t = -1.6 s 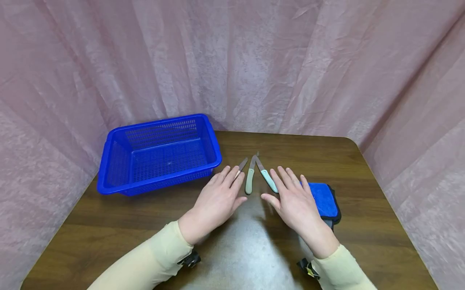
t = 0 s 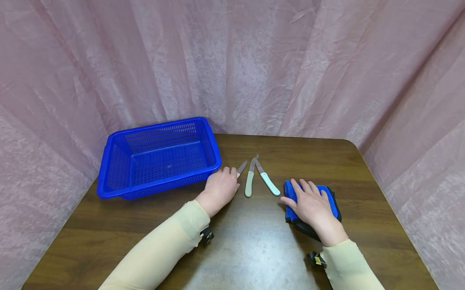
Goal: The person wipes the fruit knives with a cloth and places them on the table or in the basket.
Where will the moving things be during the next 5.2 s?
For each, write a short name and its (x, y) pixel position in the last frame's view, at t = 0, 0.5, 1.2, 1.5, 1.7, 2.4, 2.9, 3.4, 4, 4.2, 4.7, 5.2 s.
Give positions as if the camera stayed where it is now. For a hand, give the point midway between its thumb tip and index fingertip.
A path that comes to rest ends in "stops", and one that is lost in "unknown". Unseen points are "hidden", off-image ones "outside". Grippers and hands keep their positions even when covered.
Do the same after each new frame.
blue cloth with black edging: (312, 208) (312, 208) (312, 208) (312, 208) (312, 208) (312, 210) (312, 210) (309, 210) (300, 207) (293, 204) (284, 195) (274, 185)
right hand: (284, 188) (284, 189) (285, 190) (285, 191) (286, 191) (290, 198) (291, 200) (293, 199) (290, 190) (287, 185) (281, 177) (273, 167)

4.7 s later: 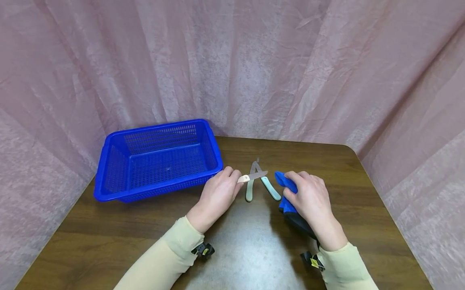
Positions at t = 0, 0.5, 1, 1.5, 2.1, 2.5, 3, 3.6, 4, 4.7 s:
cream-handled fruit knife: (248, 178) (246, 173) stops
blue cloth with black edging: (297, 202) (288, 196) (282, 190) (275, 193) (272, 196) (272, 197) (274, 196) (279, 195) (283, 193) (288, 191)
right hand: (284, 181) (276, 172) (267, 164) (256, 168) (253, 173) (253, 174) (255, 173) (261, 169) (268, 166) (274, 163)

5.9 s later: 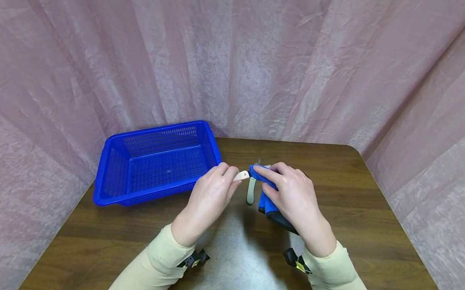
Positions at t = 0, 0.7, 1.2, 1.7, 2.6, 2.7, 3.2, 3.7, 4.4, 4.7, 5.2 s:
blue cloth with black edging: (275, 201) (275, 201) (278, 200) (283, 198) (289, 195) (290, 195) (292, 193) (291, 193) (290, 194) stops
right hand: (256, 175) (255, 177) (259, 175) (264, 171) (274, 167) (276, 167) (279, 165) (279, 163) (276, 164) stops

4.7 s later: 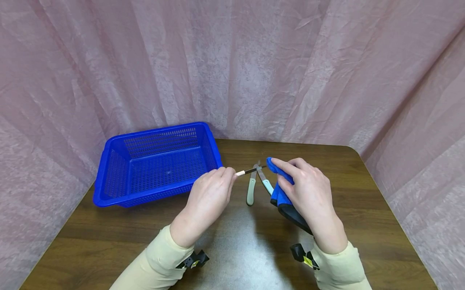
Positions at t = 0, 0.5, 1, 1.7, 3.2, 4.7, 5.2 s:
blue cloth with black edging: (288, 196) (287, 197) (284, 198) (276, 202) (277, 203) (286, 199) (289, 199)
right hand: (274, 166) (272, 167) (268, 169) (256, 177) (258, 178) (267, 173) (272, 171)

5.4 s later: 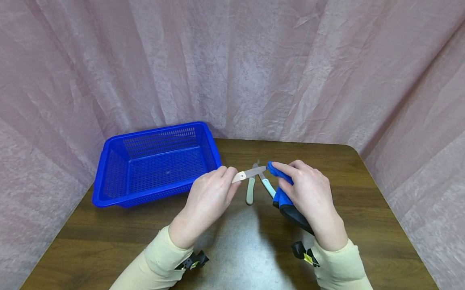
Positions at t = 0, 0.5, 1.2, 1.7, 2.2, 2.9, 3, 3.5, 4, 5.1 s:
blue cloth with black edging: (290, 197) (288, 195) (274, 203) (273, 203) (276, 203) (282, 199) (283, 199) (286, 198) (289, 197) (290, 197)
right hand: (274, 170) (274, 167) (254, 178) (253, 179) (257, 177) (264, 172) (264, 172) (271, 169) (274, 169) (277, 166)

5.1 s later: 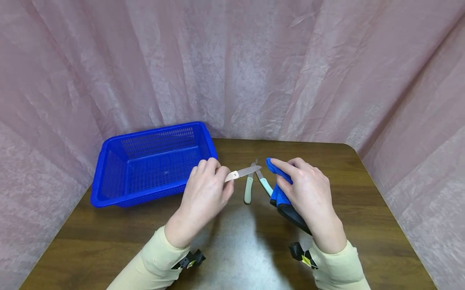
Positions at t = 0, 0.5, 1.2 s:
cream-handled fruit knife: (236, 174) (227, 171) (205, 159)
blue cloth with black edging: (287, 196) (286, 196) (275, 194)
left hand: (226, 176) (215, 177) (195, 166)
right hand: (274, 166) (272, 167) (256, 167)

